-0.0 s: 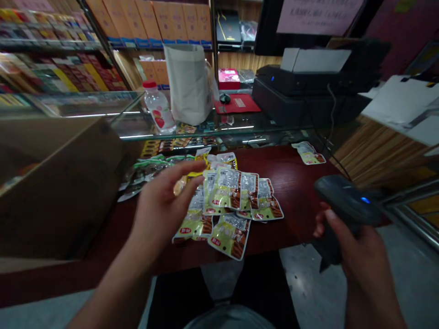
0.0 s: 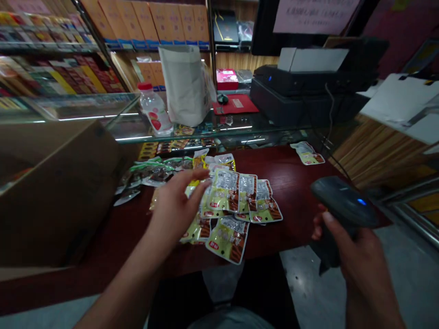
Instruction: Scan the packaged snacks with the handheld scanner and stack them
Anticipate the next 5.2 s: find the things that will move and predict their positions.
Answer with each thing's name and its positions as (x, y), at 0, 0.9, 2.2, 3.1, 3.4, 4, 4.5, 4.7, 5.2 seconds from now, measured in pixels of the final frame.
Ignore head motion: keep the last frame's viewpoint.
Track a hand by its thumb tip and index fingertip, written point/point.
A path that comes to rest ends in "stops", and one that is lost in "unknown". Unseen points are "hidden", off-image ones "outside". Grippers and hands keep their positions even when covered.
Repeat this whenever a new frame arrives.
dark handheld barcode scanner: hidden (301, 208) (305, 224) (345, 221) (352, 220) (344, 223) (325, 222) (316, 222) (313, 218)
green and silver snack packet: (224, 191) (239, 200) (254, 191) (288, 152) (290, 148) (290, 153) stops
green and silver snack packet: (246, 195) (246, 195) (246, 195) (246, 195) (246, 195) (246, 195) (246, 195) (246, 195) (258, 195)
left hand: (206, 182)/(201, 173) (229, 207)/(220, 211) (242, 207)/(241, 206) (277, 157)/(279, 155) (287, 152)/(285, 150) (286, 152)/(281, 158) (243, 199)/(227, 195) (245, 204)/(228, 197) (262, 205)/(252, 202)

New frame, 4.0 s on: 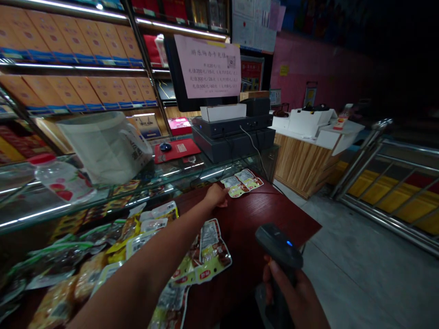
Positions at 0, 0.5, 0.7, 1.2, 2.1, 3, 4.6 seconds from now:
dark handheld barcode scanner: (279, 256) (262, 263) (255, 266) (249, 265) (251, 262) (243, 267) (284, 255)
green and silver snack packet: (187, 251) (187, 251) (187, 251) (190, 258) (203, 265) (207, 245) (242, 182)
left hand: (229, 189)/(228, 195) (183, 263)/(165, 265) (188, 269)/(169, 266) (191, 271)/(188, 267) (196, 297)/(204, 290) (199, 270)/(202, 276) (240, 184)/(240, 188)
right hand: (270, 261)/(263, 273) (252, 270)/(250, 280) (244, 275)/(244, 286) (236, 276)/(239, 274) (236, 274)/(239, 270) (234, 285)/(230, 306) (277, 258)/(266, 264)

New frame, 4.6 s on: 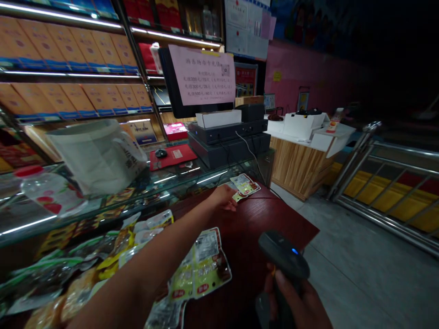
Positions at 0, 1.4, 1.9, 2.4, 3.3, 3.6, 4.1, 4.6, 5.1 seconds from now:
dark handheld barcode scanner: (283, 264) (253, 270) (252, 282) (241, 291) (275, 263) (276, 264) (254, 265) (227, 270) (240, 269)
green and silver snack packet: (239, 189) (225, 203) (225, 203) (225, 203) hidden hidden hidden hidden hidden
green and silver snack packet: (212, 258) (219, 279) (204, 262) (204, 253) (230, 190) (231, 191) (229, 194) stops
green and silver snack packet: (187, 277) (187, 277) (187, 277) (187, 277) (187, 277) (187, 277) (187, 277) (187, 277) (198, 278)
left hand: (237, 190)/(237, 195) (207, 309)/(203, 308) (192, 301)/(192, 293) (188, 291)/(191, 281) (225, 199)/(226, 196) (229, 195)/(231, 197) (194, 240)/(189, 239) (182, 268)/(184, 269) (188, 283)/(183, 285)
right hand: (277, 268)/(265, 275) (240, 281)/(241, 274) (239, 302)/(238, 308) (231, 320)/outside (267, 273)/(257, 276) (267, 273)/(259, 276) (246, 269)/(240, 274) (219, 272)/(218, 274) (230, 277)/(229, 280)

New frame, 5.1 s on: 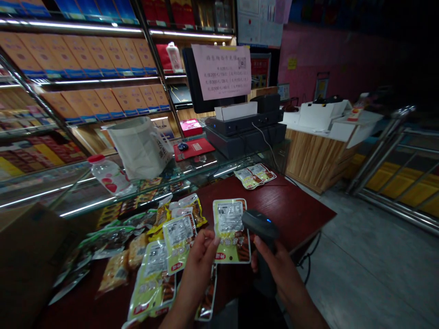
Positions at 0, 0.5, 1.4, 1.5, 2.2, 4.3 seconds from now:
dark handheld barcode scanner: (261, 233) (262, 234) (259, 244) (258, 243) (265, 230) (264, 243)
green and silver snack packet: (231, 231) (231, 234) (221, 221) (221, 221) (229, 211) (250, 179)
left hand: (222, 237)/(216, 242) (227, 248)/(221, 238) (208, 243)/(208, 243) (208, 242)/(209, 242) (217, 229)/(217, 230) (211, 320)/(207, 282)
right hand: (255, 236)/(252, 243) (255, 240)/(251, 244) (252, 259)/(247, 270) (250, 257)/(246, 271) (258, 237)/(251, 249) (257, 249)/(253, 252)

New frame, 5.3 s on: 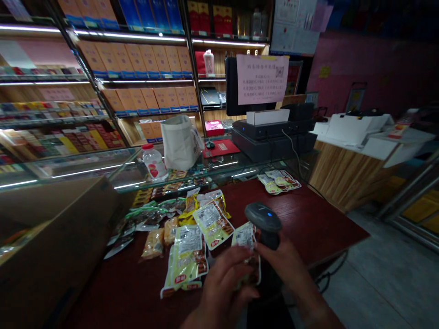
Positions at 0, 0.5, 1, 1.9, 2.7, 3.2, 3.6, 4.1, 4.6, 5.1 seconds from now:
dark handheld barcode scanner: (265, 223) (249, 174) (231, 186) (228, 199) (267, 171) (294, 164) (291, 164) (269, 177) (238, 194) (242, 189)
green and silver snack packet: (246, 251) (221, 200) (195, 185) (204, 185) (242, 173) (269, 171) (270, 174) (271, 178) stops
green and silver snack packet: (213, 225) (213, 225) (213, 225) (213, 225) (213, 225) (213, 225) (213, 225) (213, 225) (213, 225) (228, 218)
left hand: (251, 283)/(249, 263) (217, 208)/(217, 205) (199, 197)/(194, 196) (203, 204)/(200, 210) (240, 183)/(230, 186) (266, 179)/(261, 178) unknown
right hand: (254, 242)/(257, 234) (235, 190)/(241, 186) (225, 192)/(230, 196) (225, 204)/(228, 216) (268, 171)/(260, 176) (297, 164)/(284, 167) (293, 163)/(281, 168) (270, 177)/(263, 180) (237, 195)/(233, 200) (236, 201)/(237, 198)

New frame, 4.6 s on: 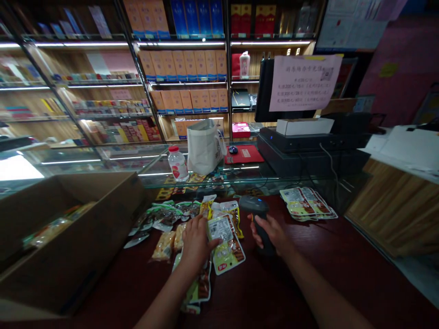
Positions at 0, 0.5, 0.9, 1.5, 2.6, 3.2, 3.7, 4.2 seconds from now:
dark handheld barcode scanner: (256, 215) (261, 209) (271, 206) (254, 229) (256, 232) (352, 244) (358, 249) (359, 255)
green and silver snack packet: (226, 244) (240, 241) (253, 238) (225, 221) (231, 217) (301, 198) hidden hidden
left hand: (216, 240)/(208, 221) (235, 225)/(232, 218) (250, 243)/(249, 236) (222, 239)/(219, 230) (230, 232)/(226, 226) (296, 206)/(298, 202) unknown
right hand: (255, 217)/(250, 219) (252, 223)/(254, 216) (261, 217)/(262, 211) (250, 238)/(249, 240) (254, 241)/(252, 250) (350, 242)/(333, 240) (357, 251)/(333, 245) (357, 257)/(335, 249)

